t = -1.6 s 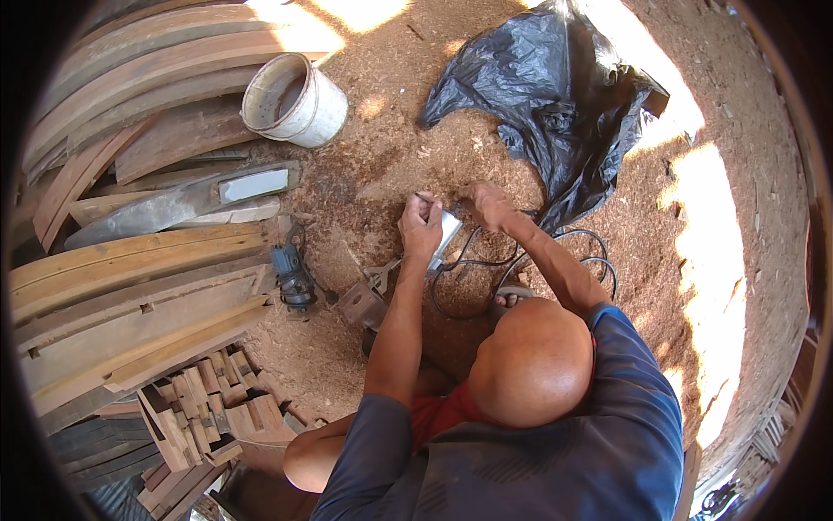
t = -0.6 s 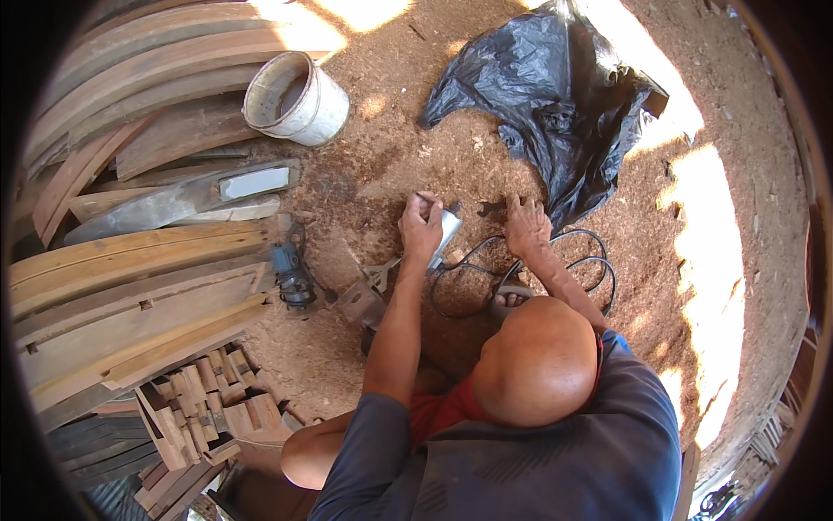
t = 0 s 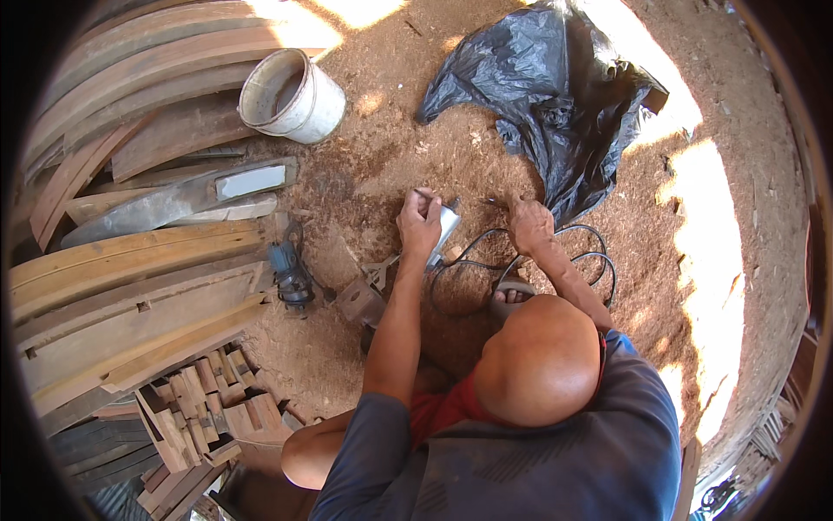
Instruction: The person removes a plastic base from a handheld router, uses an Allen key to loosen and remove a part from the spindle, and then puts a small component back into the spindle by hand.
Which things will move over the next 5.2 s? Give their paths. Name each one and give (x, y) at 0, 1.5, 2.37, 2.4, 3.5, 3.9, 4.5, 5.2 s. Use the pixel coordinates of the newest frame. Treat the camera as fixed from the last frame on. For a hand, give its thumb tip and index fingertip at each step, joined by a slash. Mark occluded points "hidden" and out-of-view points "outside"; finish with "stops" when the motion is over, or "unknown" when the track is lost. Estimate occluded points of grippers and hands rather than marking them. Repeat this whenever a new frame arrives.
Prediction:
silver handheld router with black cord: (442, 232) (446, 230) (445, 228) (445, 228) (445, 235) (441, 232) (436, 235) (427, 242)
dark open-end wrench: (501, 203) (472, 204) (429, 171) (428, 171) (463, 161) (502, 206) (475, 216) (461, 213)
thin metal Allen key: (423, 194) (432, 197) (428, 197) (427, 196) (446, 209) (419, 190) (414, 192) (404, 200)
left hand: (436, 200)/(430, 196) (443, 202)/(434, 193) (441, 203)/(432, 196) (439, 203)/(431, 196) (452, 210)/(445, 201) (429, 194)/(420, 190) (426, 195)/(417, 197) (414, 197)/(412, 197)
right hand: (511, 214)/(509, 201) (480, 208)/(484, 200) (431, 184)/(443, 182) (429, 184)/(441, 181) (448, 169)/(460, 182) (503, 223)/(495, 213) (491, 218)/(494, 228) (473, 215)/(474, 221)

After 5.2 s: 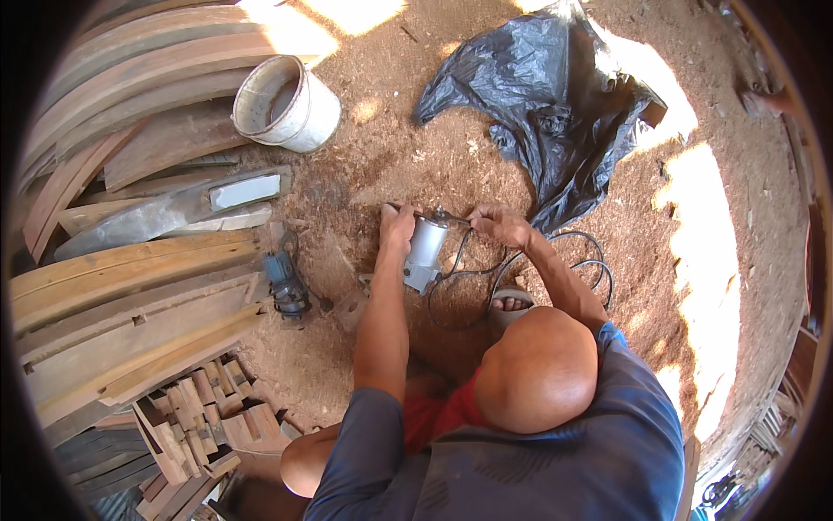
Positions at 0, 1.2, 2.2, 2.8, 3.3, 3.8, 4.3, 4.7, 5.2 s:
silver handheld router with black cord: (424, 250) (422, 252) (425, 251) (430, 249) (430, 250) (429, 250) (438, 243) stops
dark open-end wrench: (459, 220) (459, 226) (456, 227) (459, 192) (441, 196) (438, 196) (466, 200) (473, 223) (467, 223)
thin metal Allen key: (401, 207) (396, 212) (400, 211) (405, 210) (407, 208) (403, 205) (404, 202) (413, 197) (421, 206)
left hand: (412, 204)/(409, 204) (394, 207)/(403, 211) (402, 208)/(406, 208) (411, 207)/(408, 208) (415, 206)/(412, 203) (413, 208)/(408, 208) (418, 201)/(405, 202) (422, 201)/(416, 200) (433, 209)/(425, 205)
right hand: (471, 223)/(472, 229) (473, 231)/(477, 235) (469, 234)/(464, 233) (460, 209)/(465, 213) (443, 208)/(444, 212) (443, 207)/(445, 215) (478, 209)/(482, 221) (487, 231)/(487, 233) (481, 233)/(474, 225)

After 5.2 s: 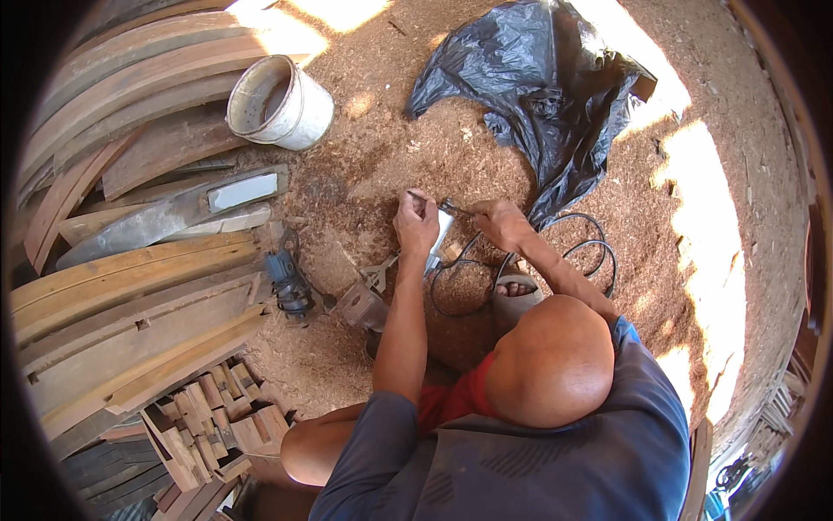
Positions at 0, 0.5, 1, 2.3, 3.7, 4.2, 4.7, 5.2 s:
dark open-end wrench: (465, 211) (459, 211) (454, 207) (443, 184) (490, 236) stops
thin metal Allen key: (418, 197) (415, 194) (415, 199) (417, 200) (434, 192) stops
left hand: (430, 199)/(421, 196) (425, 195)/(419, 189) (407, 194)/(409, 193) (418, 196)/(416, 192) (443, 191)/(425, 189) (443, 191)/(428, 191) (449, 190)/(438, 184) (450, 185)/(448, 187)
right hand: (479, 220)/(472, 213) (475, 230)/(465, 217) (464, 219)/(464, 215) (448, 195)/(451, 193) (507, 244)/(506, 249) (499, 246)/(495, 237) (504, 247)/(495, 234) (492, 236)/(490, 243)

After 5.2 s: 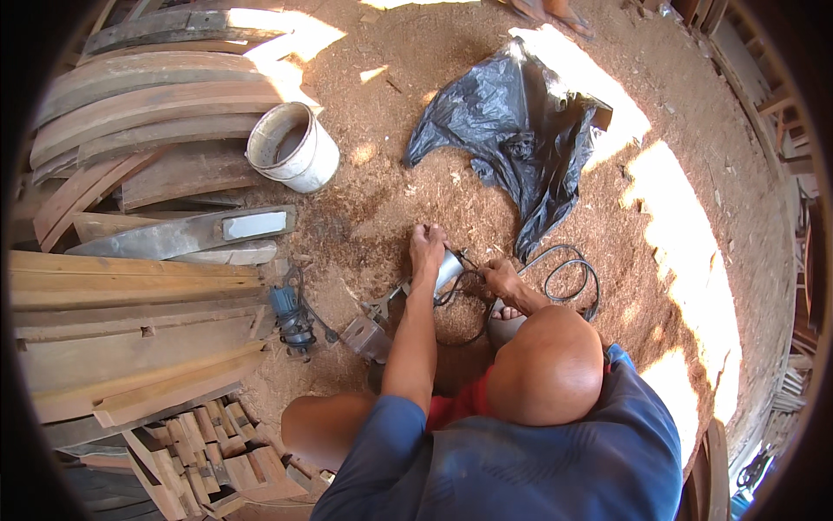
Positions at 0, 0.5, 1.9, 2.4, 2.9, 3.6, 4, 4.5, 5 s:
silver handheld router with black cord: (445, 271) (428, 280) (425, 284) (420, 285) (421, 288) (419, 289) (438, 273) (421, 290) (421, 291)
thin metal Allen key: (428, 232) hidden hidden hidden hidden (437, 249) (430, 240) (423, 247) (430, 250)
left hand: (437, 226)/(435, 229) (437, 222)/(431, 229) (433, 225)/(436, 227) (424, 222)/(422, 227) (427, 224)/(427, 233) (447, 248)/(442, 248) (437, 239)/(426, 242) (439, 250)/(428, 247) (453, 264)/(425, 247)
right hand: (478, 270)/(476, 277) (480, 280)/(477, 270) (482, 288)/(482, 279) (476, 293)/(473, 266) (485, 294)/(477, 269) (482, 272)/(482, 283) (473, 259)/(480, 269) (467, 264)/(470, 271) (468, 266)/(475, 278)

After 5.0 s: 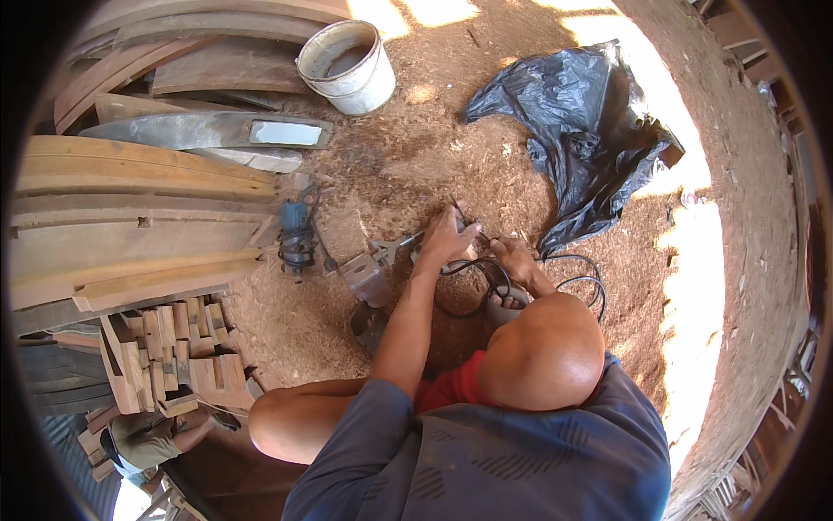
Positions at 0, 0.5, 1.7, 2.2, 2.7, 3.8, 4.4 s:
left hand: (478, 235)/(455, 207) (475, 249)/(458, 221) (453, 196)/(465, 210) (464, 206)/(462, 211) (459, 204)/(467, 208) (465, 214)/(464, 215) (498, 222)/(484, 213)

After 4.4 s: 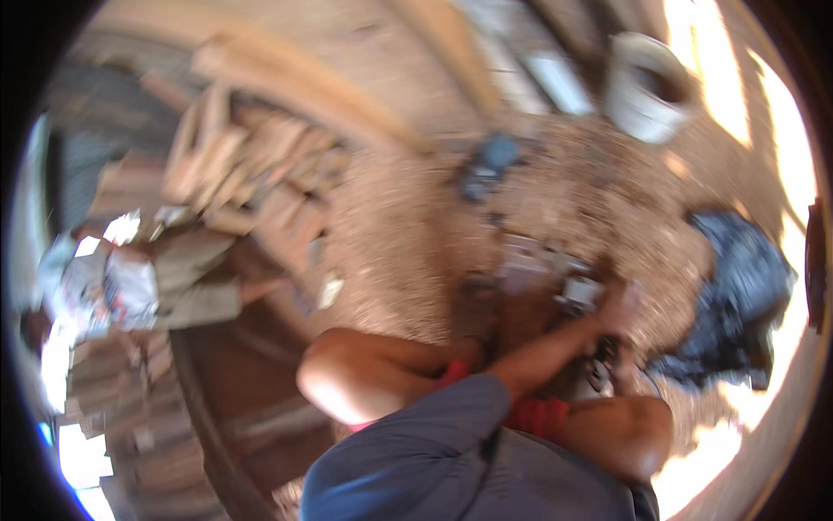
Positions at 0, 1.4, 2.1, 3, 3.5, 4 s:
dark open-end wrench: hidden (611, 324) (626, 329) (601, 343) stops
left hand: (638, 314)/(636, 297) (634, 293)/(627, 296) (645, 273)/(640, 288) (647, 296)/(642, 291) (644, 302)/(642, 295) (643, 301)/(637, 317)
right hand: (626, 332)/(611, 334) (612, 332)/(597, 342) (620, 344)/(620, 353) (600, 353)/(597, 354) (600, 346)/(585, 350) (600, 351)/(584, 349)

